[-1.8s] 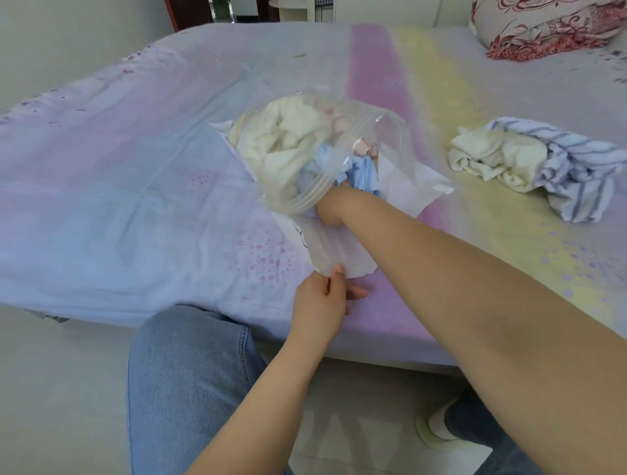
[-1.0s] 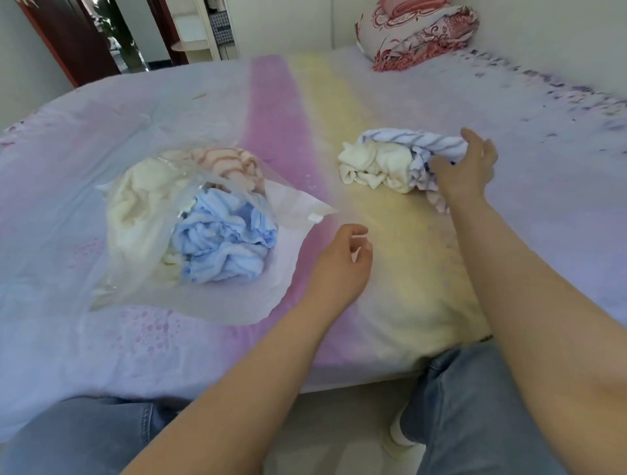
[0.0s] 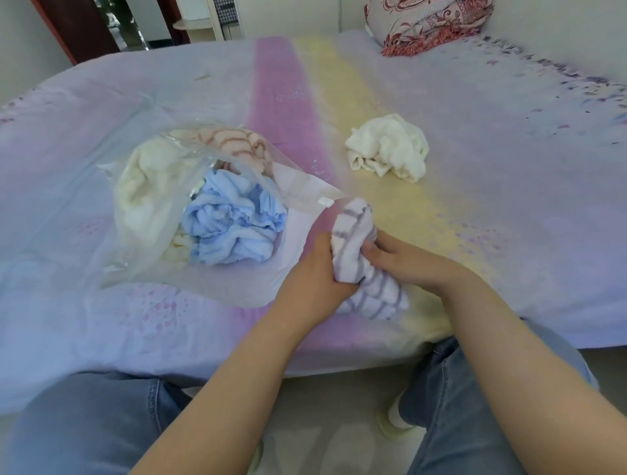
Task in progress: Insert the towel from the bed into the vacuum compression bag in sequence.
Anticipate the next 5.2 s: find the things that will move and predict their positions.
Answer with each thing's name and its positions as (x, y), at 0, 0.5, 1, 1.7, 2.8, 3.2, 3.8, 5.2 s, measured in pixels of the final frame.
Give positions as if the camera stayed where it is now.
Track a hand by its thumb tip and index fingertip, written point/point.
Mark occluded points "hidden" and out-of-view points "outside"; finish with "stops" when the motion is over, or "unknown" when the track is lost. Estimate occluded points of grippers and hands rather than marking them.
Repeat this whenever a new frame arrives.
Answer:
clear vacuum compression bag: (216, 211) (208, 214) (208, 206) (210, 201) (244, 180) (230, 188) (214, 209) (213, 208)
white and purple striped towel: (362, 262) (318, 245) (238, 271) (218, 237) (293, 212) (293, 212) hidden hidden
cream towel: (388, 147) (388, 147) (388, 147) (388, 147) (383, 143) (339, 239) (280, 275) (195, 251)
left hand: (361, 268)/(344, 242) (218, 284)/(246, 330) (218, 289)/(235, 317) (224, 293)/(221, 324) (294, 251)/(284, 233) (287, 271)/(284, 273) (260, 312)/(254, 317) (246, 301)/(255, 315)
right hand: (343, 249)/(339, 234) (295, 265)/(305, 265) (228, 280)/(226, 244) (219, 246)/(214, 246) (371, 177)/(376, 178) (300, 274)/(319, 233) (221, 278)/(199, 247) (232, 275)/(224, 211)

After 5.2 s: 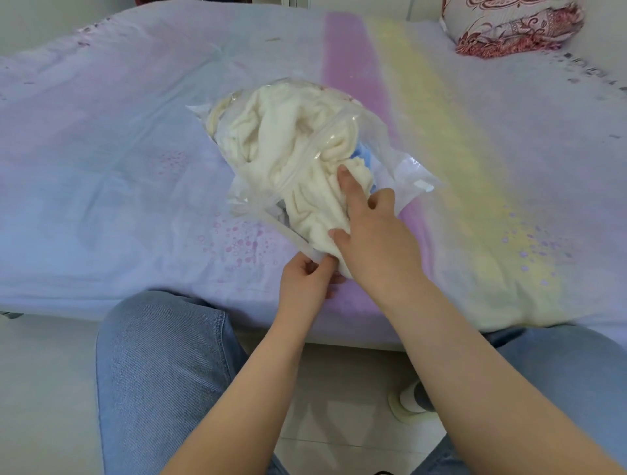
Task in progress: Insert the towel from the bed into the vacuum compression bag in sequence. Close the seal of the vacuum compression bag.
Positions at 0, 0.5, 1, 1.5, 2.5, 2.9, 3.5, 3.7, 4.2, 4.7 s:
clear vacuum compression bag: (309, 162) (301, 158) (289, 157) (286, 165) (281, 182) (287, 186) (289, 185) (290, 185) (289, 186) (285, 182)
cream towel: (321, 191) (297, 169) (290, 163) (301, 197) stops
left hand: (332, 253)/(336, 267) (294, 254)/(295, 284) (282, 251)/(294, 276) (305, 252)/(299, 243) (262, 226)/(268, 224) (308, 243)/(321, 263) (383, 260)/(382, 287) (369, 258)/(370, 285) (299, 243)/(306, 276) (305, 232)/(320, 263)
right hand: (333, 224)/(344, 161) (279, 181)/(300, 144) (276, 196)/(284, 176) (327, 123)/(343, 54) (372, 234)/(379, 251) (381, 251)/(375, 268) (388, 249)/(389, 279) (388, 251)/(383, 268) (400, 250)/(404, 270) (315, 241)/(303, 245)

